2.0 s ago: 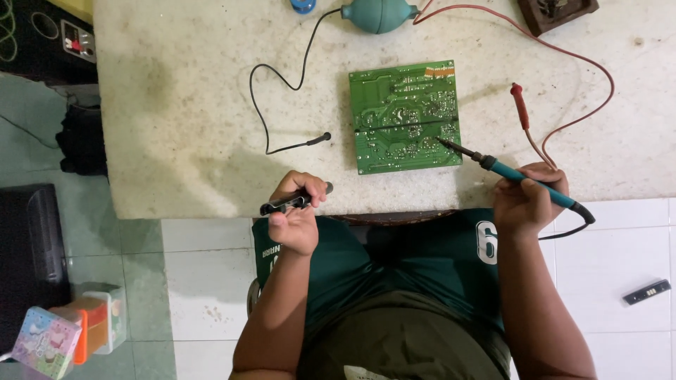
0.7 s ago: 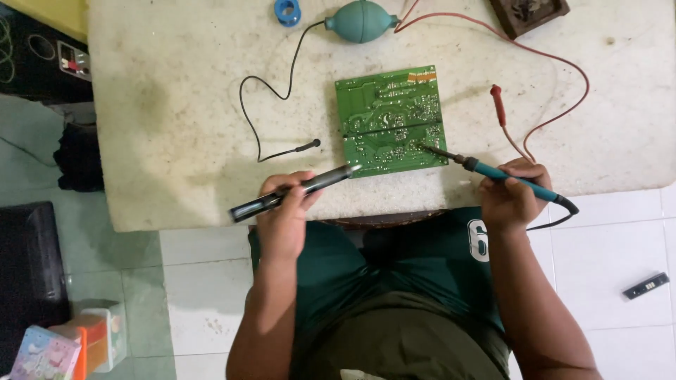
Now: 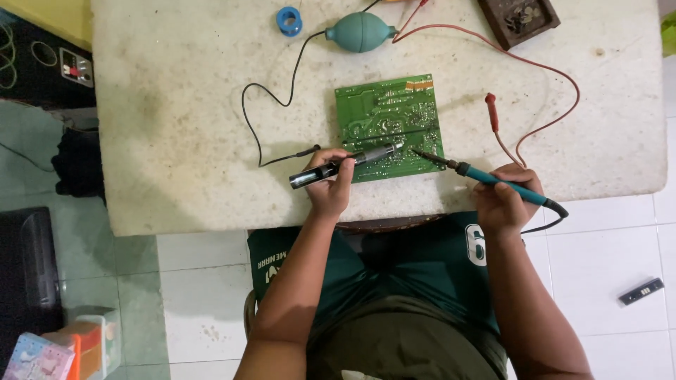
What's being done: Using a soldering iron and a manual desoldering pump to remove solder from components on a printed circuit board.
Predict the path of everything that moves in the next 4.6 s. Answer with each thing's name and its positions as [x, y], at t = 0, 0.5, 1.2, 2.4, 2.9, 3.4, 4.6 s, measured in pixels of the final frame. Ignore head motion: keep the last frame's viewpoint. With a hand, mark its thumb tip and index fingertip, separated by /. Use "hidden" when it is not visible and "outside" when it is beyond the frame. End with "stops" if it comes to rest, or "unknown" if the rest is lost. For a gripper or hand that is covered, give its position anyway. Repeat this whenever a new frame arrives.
black desoldering pump: [345, 165] [355, 165] [357, 166] [292, 200] [309, 199] [304, 191] [354, 154]
teal soldering iron: [482, 177] [481, 177] [483, 177] [484, 179] [483, 178] [483, 177] [464, 177]
left hand: [353, 159]/[345, 159] [369, 167]/[356, 159] [367, 168]/[357, 160] [298, 201]/[306, 201] [305, 198]/[326, 209] [306, 185]/[318, 196] [365, 159]/[353, 148]
right hand: [496, 186]/[505, 184] [496, 185]/[505, 184] [496, 185]/[506, 184] [496, 187]/[499, 183] [496, 186]/[498, 183] [497, 188]/[499, 183] [474, 190]/[471, 181]

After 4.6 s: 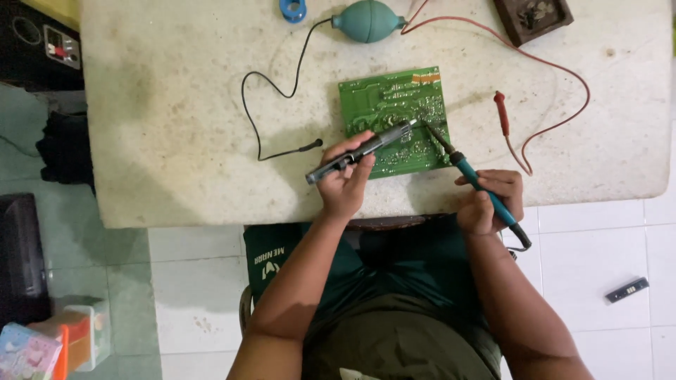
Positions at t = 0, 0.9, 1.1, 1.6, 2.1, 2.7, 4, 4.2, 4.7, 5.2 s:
black desoldering pump: [361, 151] [359, 146] [363, 150] [362, 149] [359, 147] [268, 213] [312, 208] [311, 207] [288, 209] [364, 129]
left hand: [373, 156]/[361, 145] [368, 151]/[355, 140] [376, 156]/[361, 144] [374, 154]/[361, 142] [367, 152]/[357, 140] [280, 208]/[273, 210] [316, 203]/[336, 215] [322, 215]/[333, 208] [315, 212]/[308, 195] [382, 134]/[376, 118]
right hand: [482, 192]/[479, 182] [480, 188]/[473, 180] [477, 187]/[471, 179] [478, 189]/[472, 178] [478, 187]/[473, 177] [481, 191]/[479, 178] [485, 191]/[481, 181] [485, 190]/[481, 180] [479, 189]/[477, 178] [468, 191]/[467, 178]

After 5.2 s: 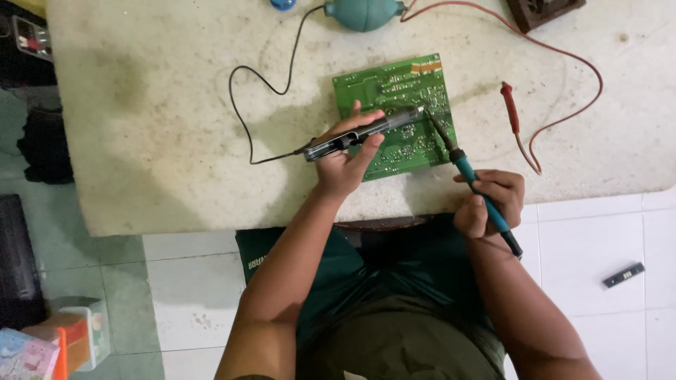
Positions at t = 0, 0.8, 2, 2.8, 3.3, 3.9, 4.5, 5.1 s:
black desoldering pump: [363, 132] [360, 132] [360, 131] [312, 162] [313, 237] [360, 214] [324, 203] [296, 189]
teal soldering iron: [469, 176] [465, 179] [464, 179] [466, 178] [466, 180] [469, 181] [473, 180] [453, 168]
left hand: [383, 137]/[377, 120] [378, 135]/[372, 121] [375, 135]/[370, 119] [316, 157]/[326, 154] [301, 286]/[329, 237] [377, 226]/[363, 208] [338, 206]/[342, 198] [315, 189]/[304, 176]
right hand: [475, 196]/[474, 180] [471, 200]/[468, 187] [466, 199]/[466, 184] [470, 198]/[469, 185] [471, 196]/[470, 185] [473, 199]/[472, 186] [474, 198]/[473, 183] [450, 182]/[457, 174]

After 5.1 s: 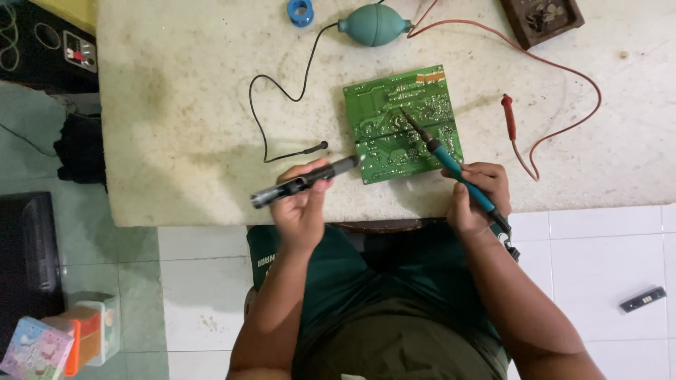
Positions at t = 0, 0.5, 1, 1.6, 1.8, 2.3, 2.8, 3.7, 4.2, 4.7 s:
black desoldering pump: [305, 182] [315, 178] [309, 173] [310, 171] [311, 171] [314, 170] [315, 169] [287, 210] [303, 206] [304, 197]
teal soldering iron: [453, 168] [435, 169] [428, 167] [427, 166] [427, 166] [427, 166] [426, 165] [440, 172] stops
left hand: [323, 183]/[313, 170] [329, 181]/[312, 169] [320, 176]/[305, 164] [321, 174]/[306, 162] [323, 173]/[308, 162] [326, 173]/[311, 160] [329, 172]/[314, 160] [299, 213]/[296, 200] [282, 233]/[326, 218] [307, 197]/[320, 212]
right hand: [450, 181]/[457, 174] [448, 180]/[453, 177] [435, 179]/[441, 174] [437, 178]/[441, 171] [433, 177]/[437, 170] [433, 177]/[439, 169] [433, 178]/[437, 170] [453, 184]/[454, 178] stops

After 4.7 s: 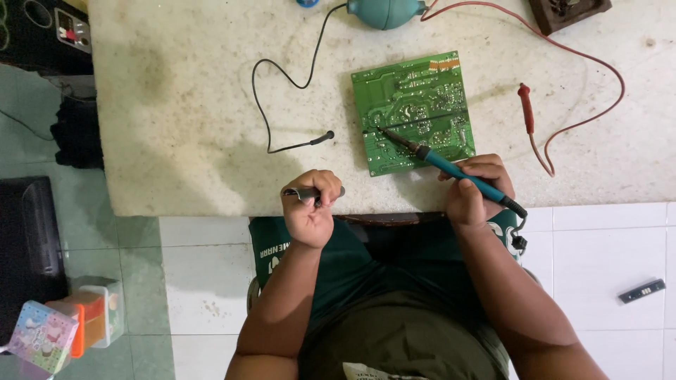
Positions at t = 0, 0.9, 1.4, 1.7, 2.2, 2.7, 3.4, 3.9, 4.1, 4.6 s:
black desoldering pump: [311, 193] [298, 183] [350, 139] [350, 135] [352, 130] [350, 129] [350, 129] [351, 129] [349, 127] [338, 164]
teal soldering iron: [448, 168] [448, 167] [463, 156] [478, 140] [459, 144] [458, 144] [459, 143] [459, 144] [459, 143] [476, 144]
left hand: [313, 194]/[327, 208] [321, 178]/[317, 174] [362, 138]/[352, 128] [362, 140]/[334, 125] [363, 132]/[351, 126] [357, 130]/[348, 124] [358, 131]/[349, 124] [359, 130]/[350, 122] [354, 128]/[346, 122] [345, 165]/[340, 160]
right hand: [461, 180]/[463, 173] [463, 179]/[464, 174] [477, 173]/[484, 167] [489, 157]/[501, 155] [459, 157]/[472, 157] [463, 154]/[474, 156] [463, 154]/[474, 156] [467, 154]/[475, 156] [466, 155]/[476, 157] [489, 156]/[495, 158]

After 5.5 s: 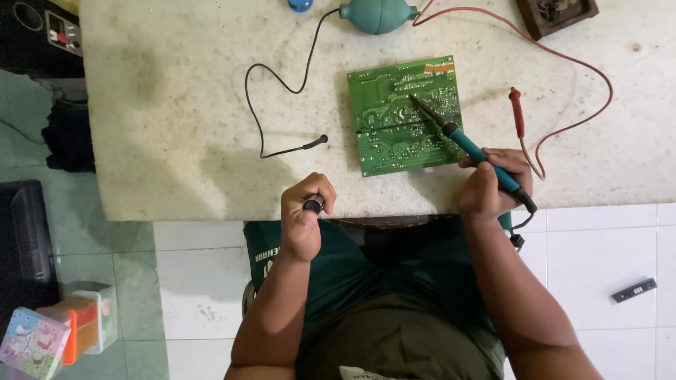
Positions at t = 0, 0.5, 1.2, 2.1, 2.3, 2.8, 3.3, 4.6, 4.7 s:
black desoldering pump: [314, 205] [296, 201] [275, 195] [357, 156] [354, 155] [348, 157] [347, 155] [348, 154] [341, 156]
left hand: [308, 219]/[329, 216] [309, 195]/[319, 211] [293, 197]/[282, 188] [370, 164]/[358, 154] [365, 160]/[356, 148] [359, 159]/[349, 149] [358, 158]/[347, 149] [357, 157]/[347, 148] [347, 158]/[340, 150]
right hand: [486, 160]/[492, 163] [487, 161]/[492, 162] [487, 163]/[492, 163] [498, 175]/[494, 171] stops

